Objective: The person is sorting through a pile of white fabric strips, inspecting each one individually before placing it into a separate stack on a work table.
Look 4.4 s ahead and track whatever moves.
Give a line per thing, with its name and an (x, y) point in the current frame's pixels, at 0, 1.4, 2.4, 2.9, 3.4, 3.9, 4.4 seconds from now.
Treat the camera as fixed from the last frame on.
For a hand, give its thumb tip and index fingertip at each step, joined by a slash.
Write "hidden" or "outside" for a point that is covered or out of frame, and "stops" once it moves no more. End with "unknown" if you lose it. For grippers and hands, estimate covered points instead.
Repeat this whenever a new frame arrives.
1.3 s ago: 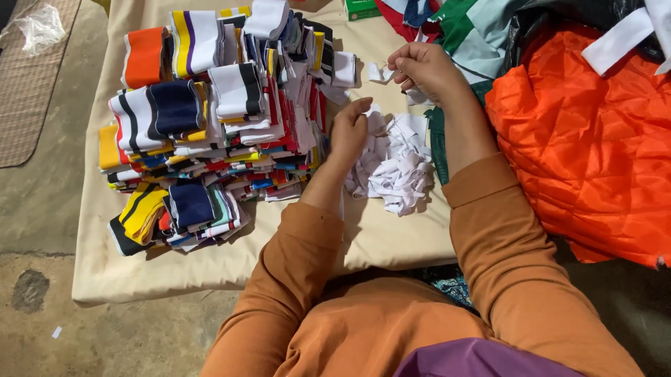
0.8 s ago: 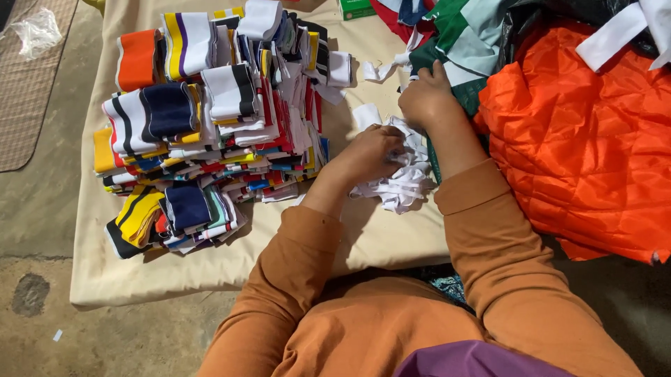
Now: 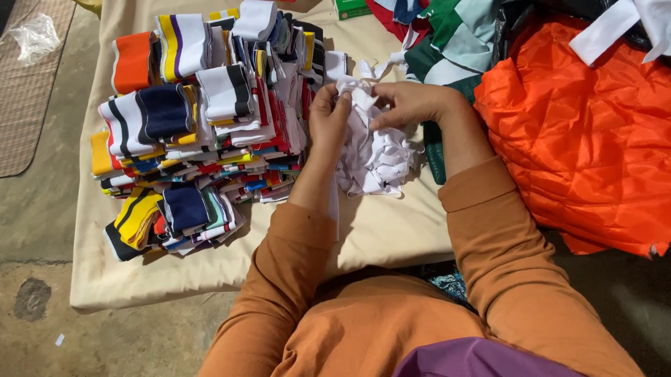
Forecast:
bunch of white fabric strips: (375, 149) (374, 138) (381, 126) (379, 135) (379, 135) (373, 154) (401, 80)
small white fabric piece: hidden hidden hidden (384, 65) (368, 81) hidden hidden
left hand: (345, 96)/(347, 87) (362, 112)/(370, 96) (357, 103)/(366, 96) (361, 100)/(362, 82) (344, 88)/(352, 86) (316, 92)/(316, 72) (322, 93)/(323, 74)
right hand: (371, 131)/(364, 108) (389, 102)/(404, 105) (379, 82)/(378, 79) (397, 51)/(400, 58) (387, 71)/(384, 79) (349, 149)/(338, 135) (426, 33)/(425, 27)

